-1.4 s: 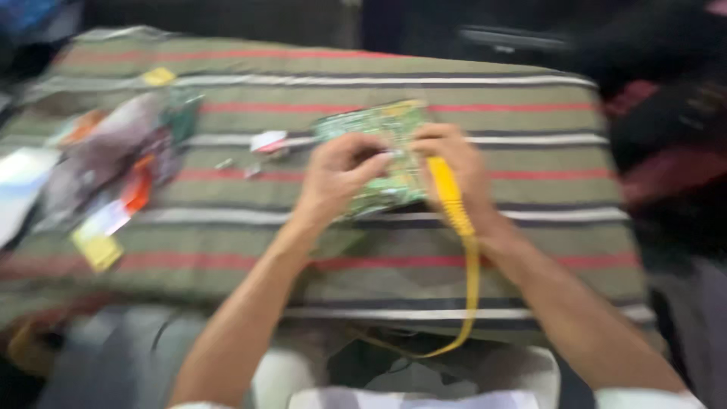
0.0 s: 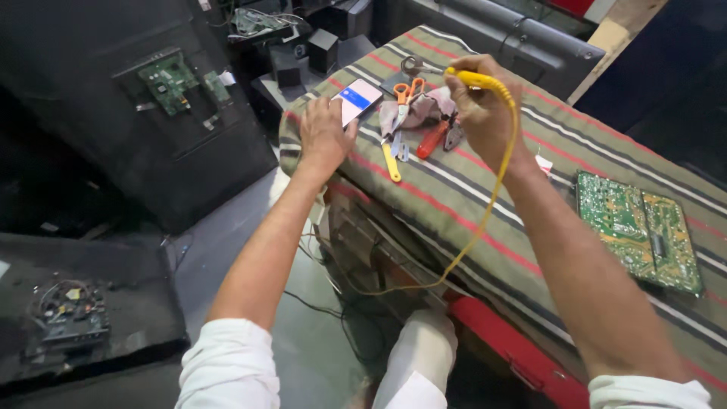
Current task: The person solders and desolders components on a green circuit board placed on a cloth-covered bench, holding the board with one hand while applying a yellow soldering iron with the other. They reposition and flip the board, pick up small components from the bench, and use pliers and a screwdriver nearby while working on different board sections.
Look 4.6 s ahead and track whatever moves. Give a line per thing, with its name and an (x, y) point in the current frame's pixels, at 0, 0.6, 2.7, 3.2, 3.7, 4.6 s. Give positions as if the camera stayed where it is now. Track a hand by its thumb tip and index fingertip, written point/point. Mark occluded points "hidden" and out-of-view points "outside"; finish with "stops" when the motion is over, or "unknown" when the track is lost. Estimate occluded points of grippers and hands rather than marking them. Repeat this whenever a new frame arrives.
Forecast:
green circuit board: (636, 231) (636, 231) (636, 231) (636, 231) (636, 231) (641, 245)
yellow soldering iron: (469, 78) (434, 67) (389, 84) stops
right hand: (448, 76)/(454, 68) (411, 63)/(417, 55) unknown

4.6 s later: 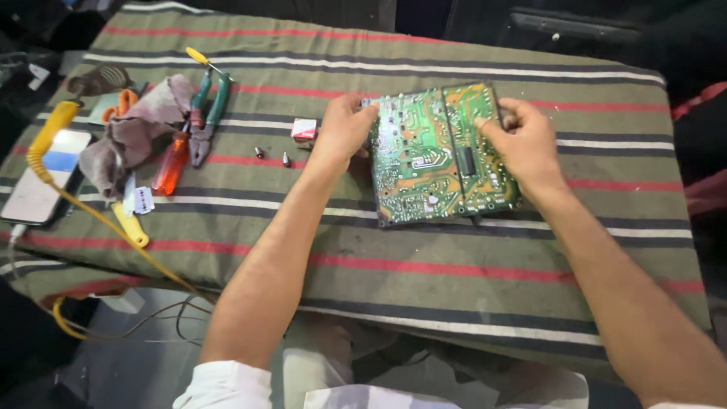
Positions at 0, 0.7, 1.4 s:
green circuit board: (441, 153) (449, 140) (448, 139)
left hand: (378, 103)/(375, 108) (374, 92)/(384, 79) (376, 87)/(388, 69)
right hand: (478, 122)/(488, 105) (496, 109)/(502, 91) (486, 119)/(499, 92)

